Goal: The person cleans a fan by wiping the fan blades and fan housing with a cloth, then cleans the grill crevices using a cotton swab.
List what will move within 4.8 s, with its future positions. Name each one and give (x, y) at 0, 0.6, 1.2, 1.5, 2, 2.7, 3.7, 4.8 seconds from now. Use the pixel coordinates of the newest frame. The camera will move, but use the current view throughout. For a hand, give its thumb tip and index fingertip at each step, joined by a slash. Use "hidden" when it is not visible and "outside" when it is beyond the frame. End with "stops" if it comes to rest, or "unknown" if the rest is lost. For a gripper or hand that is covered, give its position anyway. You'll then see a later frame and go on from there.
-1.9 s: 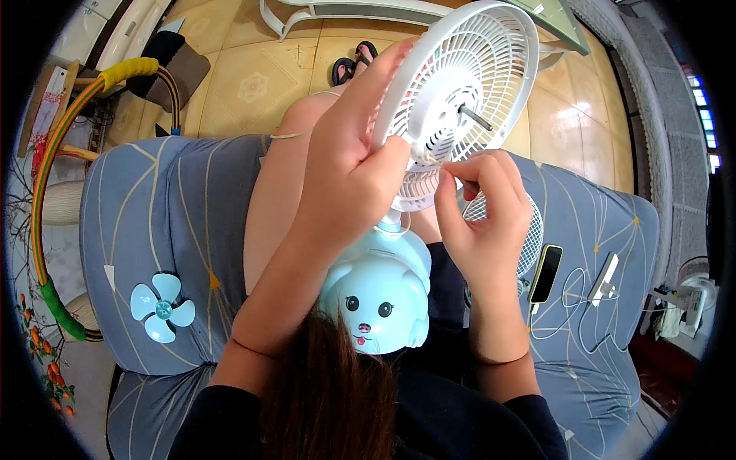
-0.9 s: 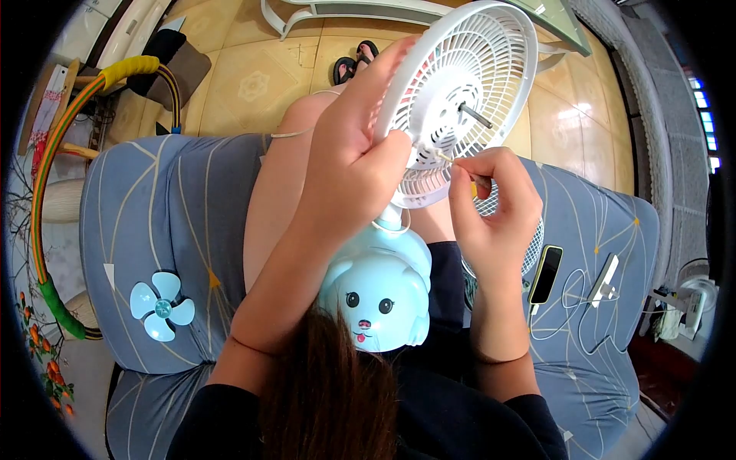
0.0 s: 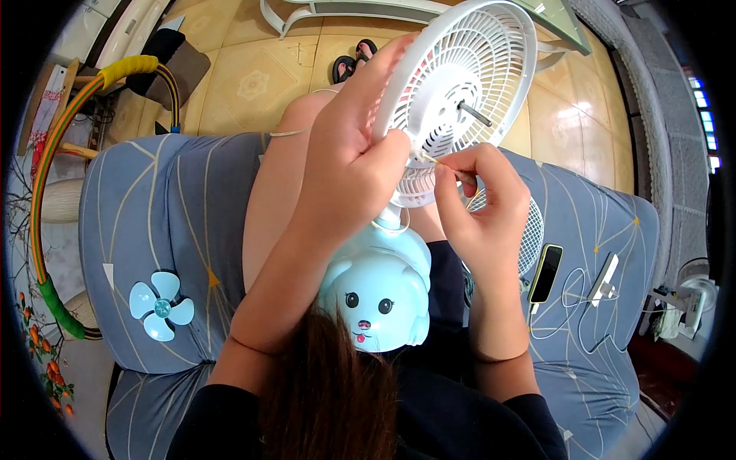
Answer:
cotton swab: (438, 163) (448, 164) (453, 159) (434, 169) (441, 159) (436, 156) (430, 169) (447, 170)
left hand: (397, 137)/(416, 49) (395, 134)/(413, 49) (396, 133)/(416, 50) (398, 137)/(420, 50) (399, 136)/(420, 52) (400, 138)/(422, 50) (394, 138)/(422, 50) (382, 135)/(410, 52)
right hand: (442, 170)/(452, 171) (455, 172)/(461, 173) (459, 172)/(470, 171) (442, 180)/(450, 177) (450, 171)/(455, 165) (441, 171)/(447, 167) (433, 179)/(442, 178) (457, 175)/(458, 176)

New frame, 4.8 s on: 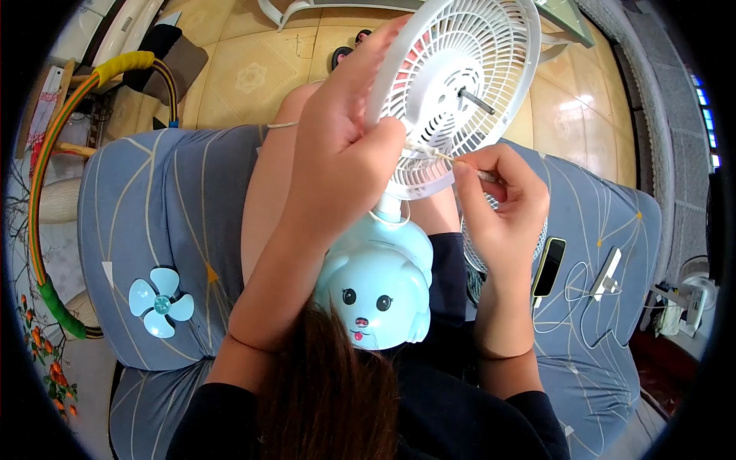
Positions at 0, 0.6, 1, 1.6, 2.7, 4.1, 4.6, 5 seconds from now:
cotton swab: (450, 160) (434, 161) (441, 156) (437, 159) (415, 177) (426, 163) (456, 164) (453, 159)
left hand: (380, 123)/(408, 36) (387, 122)/(410, 37) (385, 124)/(412, 36) (378, 120)/(394, 36) (390, 122)/(405, 38) (383, 123)/(398, 38) (372, 122)/(391, 37) (366, 119)/(378, 38)
right hand: (459, 165)/(461, 167) (439, 164)/(442, 169) (449, 161)/(449, 162) (446, 166)/(445, 166) (420, 191)/(429, 191) (430, 175)/(436, 171) (465, 167)/(466, 171) (465, 162)/(464, 171)

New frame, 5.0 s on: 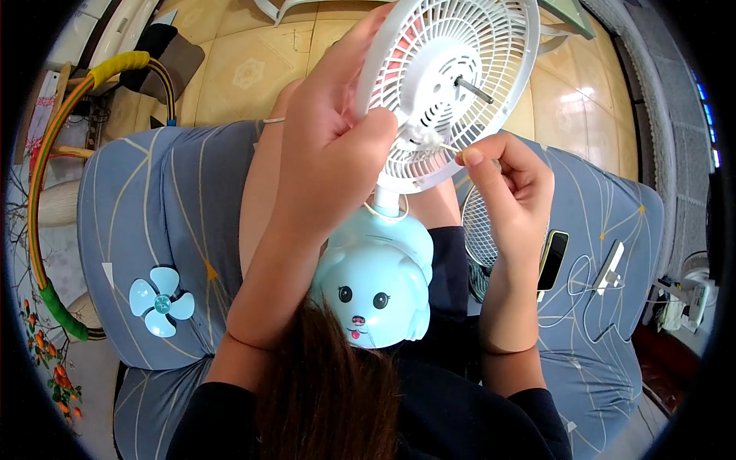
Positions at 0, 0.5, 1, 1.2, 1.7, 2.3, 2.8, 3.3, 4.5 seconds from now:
cotton swab: (454, 151) (444, 163) (412, 164) (429, 158) (415, 166) (434, 172) (418, 171) (420, 166) (425, 170)
left hand: (362, 111)/(373, 26) (364, 109)/(381, 28) (368, 112)/(382, 28) (369, 111)/(379, 27) (372, 112)/(389, 27) (364, 110)/(382, 24) (373, 112)/(384, 25) (371, 115)/(385, 28) (378, 121)/(403, 22)
right hand: (467, 154)/(465, 163) (454, 164)/(450, 170) (413, 171)/(421, 176) (433, 161)/(441, 174) (415, 177)/(424, 180) (437, 180)/(446, 185) (422, 178)/(431, 183) (426, 175)/(432, 181) (431, 180)/(438, 182)

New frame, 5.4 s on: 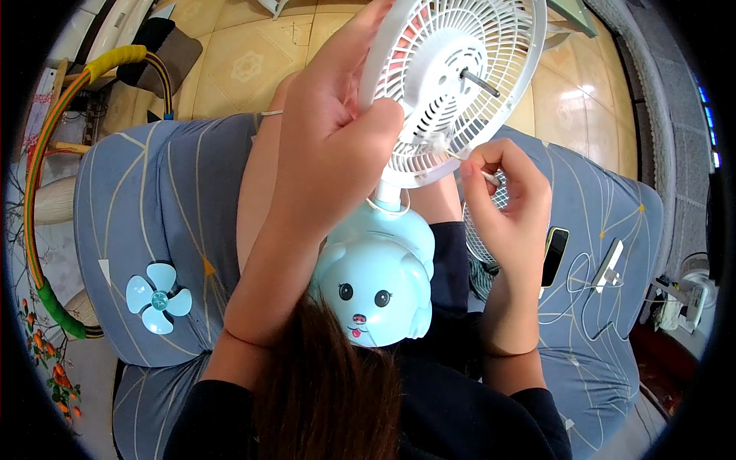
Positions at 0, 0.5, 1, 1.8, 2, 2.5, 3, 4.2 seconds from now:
cotton swab: (462, 161) (475, 172) (492, 176) (458, 172) (437, 175) (423, 173) (418, 171) (417, 162)
right hand: (465, 169)/(475, 172) (479, 181)/(490, 184) (484, 176)/(494, 180) (456, 180)/(462, 174) (444, 181)/(448, 179) (423, 190)/(435, 183) (419, 193)/(428, 181) (421, 181)/(432, 176)

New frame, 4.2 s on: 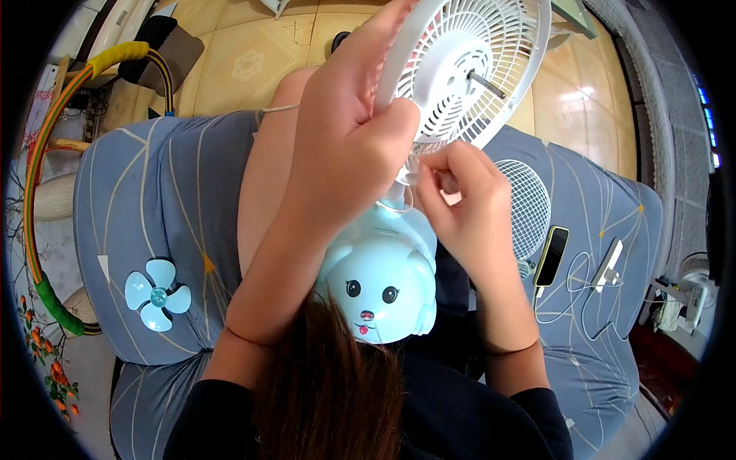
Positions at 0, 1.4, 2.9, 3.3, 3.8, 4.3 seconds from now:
cotton swab: (420, 156) (433, 173) (424, 153) (441, 166) (424, 162) (419, 174)
right hand: (424, 176)/(434, 170) (436, 187)/(449, 187) (426, 169)/(435, 166) (442, 175)/(451, 174) (431, 171)/(434, 169) (427, 182)/(432, 178)

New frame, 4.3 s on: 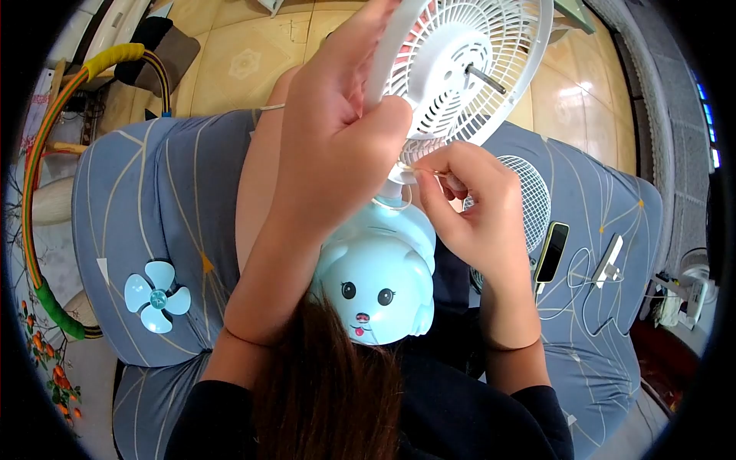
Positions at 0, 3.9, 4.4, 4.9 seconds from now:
cotton swab: (417, 170) (420, 147) (423, 145) (452, 158)
left hand: (410, 116)/outside (402, 105)/outside (386, 102)/(403, 6) (360, 98)/(382, 9)
right hand: (426, 178)/(431, 174) (428, 161)/(430, 153) (436, 155)/(437, 147) (456, 165)/(458, 161)

